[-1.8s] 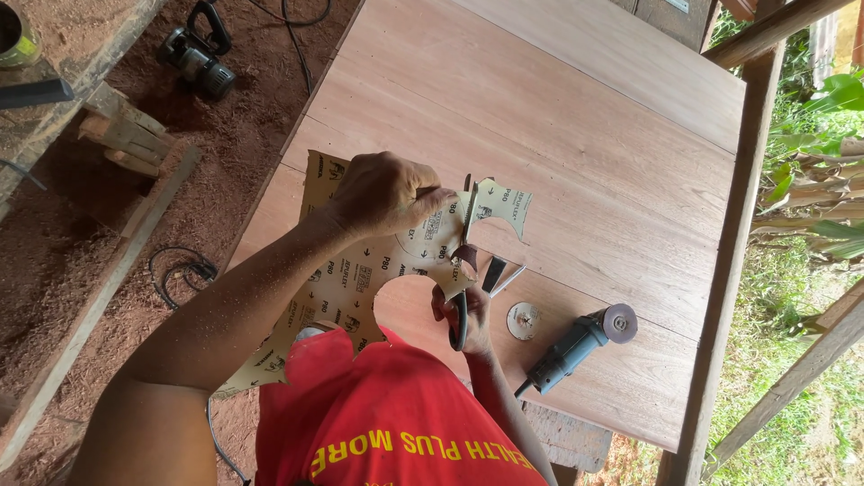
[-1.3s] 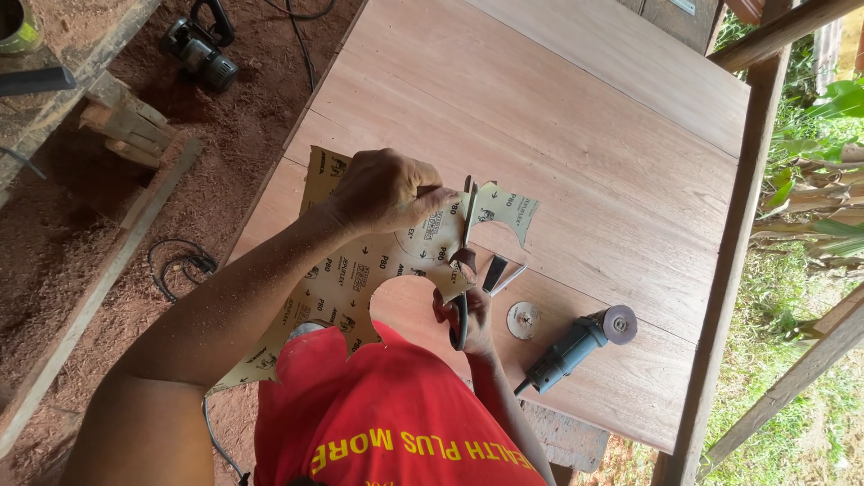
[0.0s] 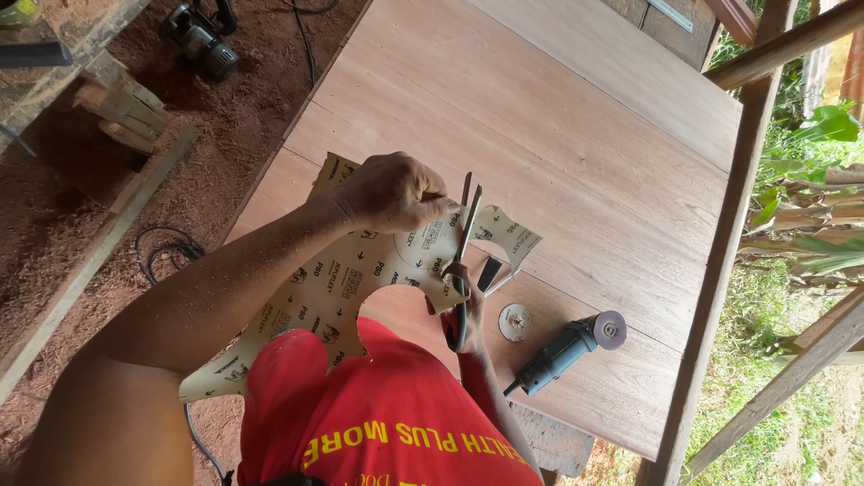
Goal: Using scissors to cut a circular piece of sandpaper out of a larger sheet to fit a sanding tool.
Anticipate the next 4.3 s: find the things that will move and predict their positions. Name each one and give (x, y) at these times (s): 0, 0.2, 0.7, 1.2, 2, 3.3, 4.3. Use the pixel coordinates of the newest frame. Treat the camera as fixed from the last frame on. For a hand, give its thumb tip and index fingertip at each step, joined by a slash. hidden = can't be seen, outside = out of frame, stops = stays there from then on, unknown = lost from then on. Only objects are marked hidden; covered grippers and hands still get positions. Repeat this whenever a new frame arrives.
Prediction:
black-handled scissors: (458, 265) (460, 266) (458, 267) (454, 267) (445, 276) (471, 252) (459, 262)
yellow-backed sandpaper sheet: (365, 263) (366, 265) (363, 261) (355, 261) (341, 260) (348, 139) (321, 177)
left hand: (455, 209)/(443, 210) (457, 212)/(443, 213) (451, 212)/(428, 219) (448, 217)/(423, 221) (418, 231)/(415, 218) (429, 198)/(427, 186) (417, 230)/(415, 226)
right hand: (444, 301)/(438, 275) (450, 301)/(442, 277) (443, 306)/(441, 280) (436, 314)/(438, 278) (435, 319)/(433, 274) (452, 289)/(456, 247) (445, 304)/(441, 262)

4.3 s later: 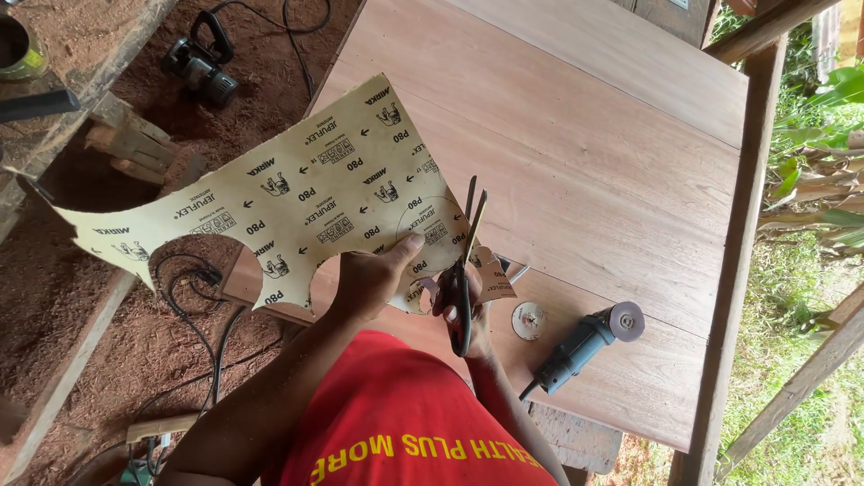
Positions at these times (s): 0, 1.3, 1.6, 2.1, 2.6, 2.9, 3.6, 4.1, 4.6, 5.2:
black-handled scissors: (462, 267) (450, 268) (447, 273) (441, 285) stops
yellow-backed sandpaper sheet: (317, 196) (300, 188) (294, 180) (300, 176) (316, 192) (316, 182) (323, 178) (327, 178) (318, 169) (323, 174)
left hand: (416, 239)/(414, 236) (401, 240)/(399, 237) (394, 242)/(392, 235) (388, 249)/(389, 240) (389, 267)/(386, 259) (389, 261)/(387, 252) (401, 260)/(400, 253) (399, 259)/(400, 254) (394, 253)/(394, 243) (391, 259)/(391, 253)
right hand: (450, 311)/(444, 269) (437, 305)/(439, 264) (435, 312)/(436, 271) (431, 321)/(430, 282) (428, 326)/(427, 284) (432, 327)/(428, 284) (444, 310)/(439, 282) (456, 297)/(445, 286) (444, 323)/(435, 283) (438, 315)/(434, 285)

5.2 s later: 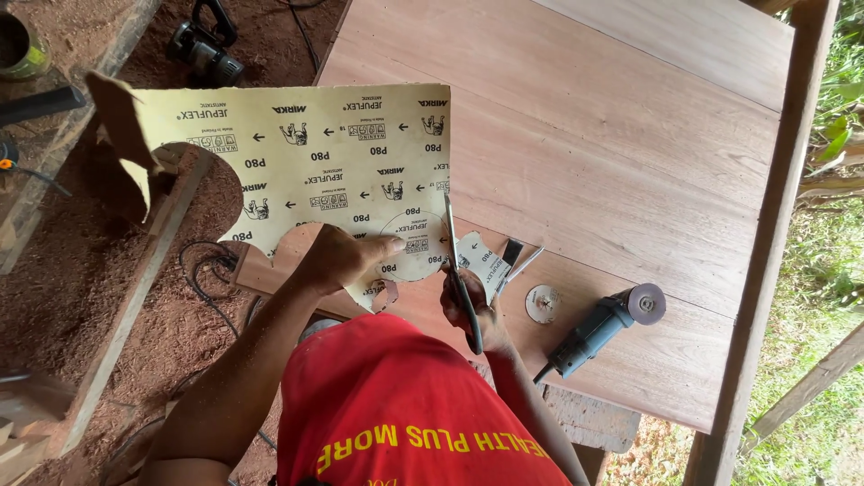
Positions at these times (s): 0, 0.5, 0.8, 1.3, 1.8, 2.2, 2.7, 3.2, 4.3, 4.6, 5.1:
black-handled scissors: (455, 271) (458, 269) (458, 270) (465, 273) (463, 272) (464, 274) (462, 271) (442, 245) (456, 249) stops
yellow-backed sandpaper sheet: (324, 162) (333, 151) (343, 155) (356, 154) (360, 151) (366, 151) (375, 146) (397, 94) (447, 115) (450, 117) (455, 120)
left hand: (397, 247)/(398, 240) (396, 244)/(398, 238) (402, 248)/(401, 245) (405, 256)/(409, 241) (402, 254)/(402, 241) (401, 255)/(405, 241) (397, 245)/(370, 242) (409, 207)/(398, 179) (438, 200)/(431, 190) (436, 201)/(429, 189) (431, 204)/(418, 189)
right hand: (447, 302)/(443, 272) (456, 288)/(446, 272) (453, 307)/(449, 276) (462, 299)/(457, 283) (464, 289)/(462, 290) (461, 304)/(463, 292) (462, 313)/(453, 282) (437, 283)/(429, 247) (443, 289)/(438, 268) (444, 290)/(440, 270) (439, 289)/(438, 257)

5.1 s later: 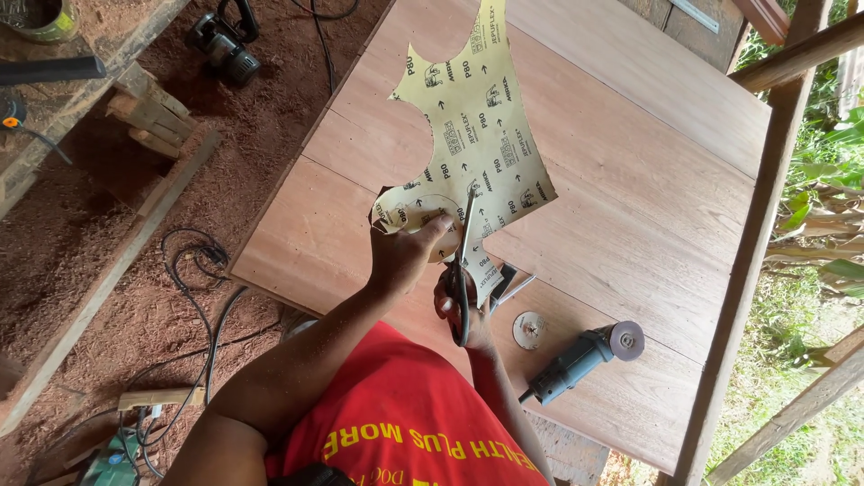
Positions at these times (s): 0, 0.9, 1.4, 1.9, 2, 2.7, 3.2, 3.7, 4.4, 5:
black-handled scissors: (459, 265) (456, 265) (439, 260) (448, 274) (448, 273) (451, 278) (449, 278) (450, 278) (445, 273) (449, 262)
yellow-backed sandpaper sheet: (479, 142) (484, 141) (441, 142) (479, 164) (479, 163) (488, 171) (488, 173) (489, 178) (484, 173) (467, 164)
left hand: (447, 217)/(436, 201) (437, 220)/(428, 203) (415, 211)/(413, 203) (431, 233)/(421, 214) (433, 235)/(424, 219) (430, 242)/(427, 233) (429, 243)/(424, 227) (430, 243)/(426, 229) (426, 234)/(425, 217) (425, 229)/(426, 221)
right hand: (441, 300)/(441, 269) (440, 302)/(441, 272) (443, 297)/(436, 269) (456, 321)/(433, 273) (456, 320)/(433, 281) (444, 318)/(438, 276) (440, 320)/(439, 271) (454, 320)/(437, 279) (447, 315)/(439, 264) (467, 309)/(454, 250)

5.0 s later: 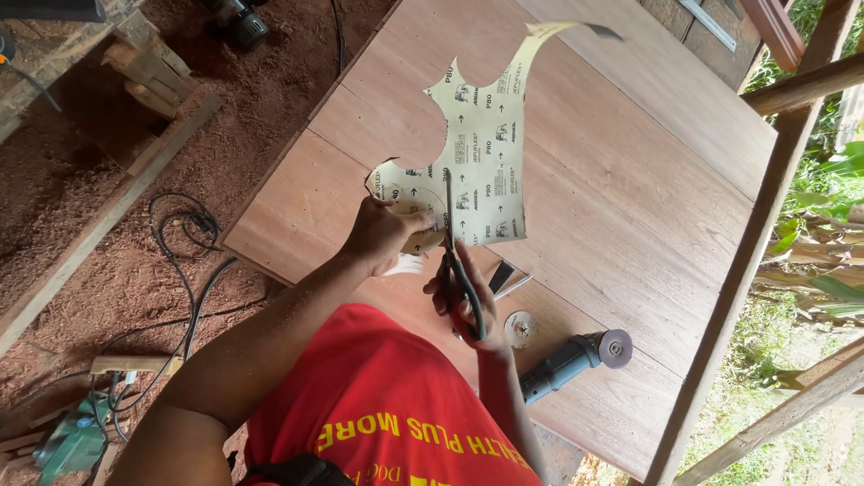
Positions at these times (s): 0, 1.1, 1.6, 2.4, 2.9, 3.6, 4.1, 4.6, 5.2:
yellow-backed sandpaper sheet: (481, 157) (528, 197) (528, 224) (521, 227) (522, 244) (517, 235) (510, 237) (510, 251) (506, 258)
left hand: (431, 219)/(433, 210) (446, 230)/(445, 216) (446, 240)/(447, 226) (439, 244)/(440, 229) (440, 254)/(443, 241) (431, 257)/(431, 246) (433, 262)/(438, 251) (434, 264)/(437, 254) (428, 267)/(429, 254)
right hand: (467, 304)/(458, 243) (459, 298)/(461, 241) (470, 306)/(461, 244) (461, 302)/(459, 248) (463, 309)/(457, 253) (457, 308)/(455, 256) stops

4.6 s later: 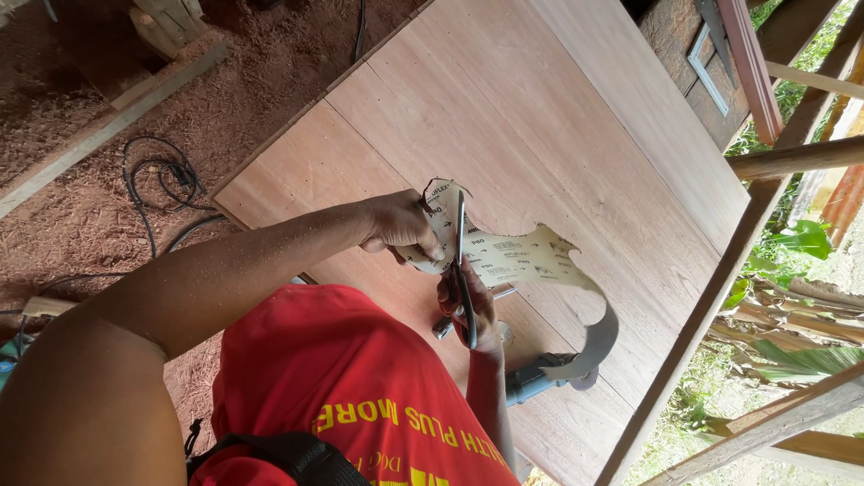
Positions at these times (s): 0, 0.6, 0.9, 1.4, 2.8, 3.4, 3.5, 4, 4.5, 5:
black-handled scissors: (458, 266) (455, 267) (454, 263) (452, 235) (470, 247) (467, 246) (466, 247) (465, 251) stops
yellow-backed sandpaper sheet: (516, 258) (510, 264) (499, 258) (488, 224) (494, 247) (491, 246) (491, 246) (488, 231) (484, 225) (478, 229)
left hand: (439, 257)/(442, 249) (433, 260)/(434, 247) (437, 248)/(436, 242) (456, 184)/(456, 174) (468, 208)/(470, 201) (465, 209)/(465, 200) (464, 209)/(465, 201) (460, 218)/(458, 209) (456, 221)/(456, 212) (451, 226)/(457, 217)
right hand: (459, 309)/(457, 255) (453, 309)/(453, 258) (452, 306)/(452, 253) (444, 272)/(446, 230) (456, 279)/(454, 247) (449, 278)/(450, 251) (449, 278)/(450, 249) (451, 282)/(451, 254) (443, 285)/(453, 248) (443, 282)/(446, 251)

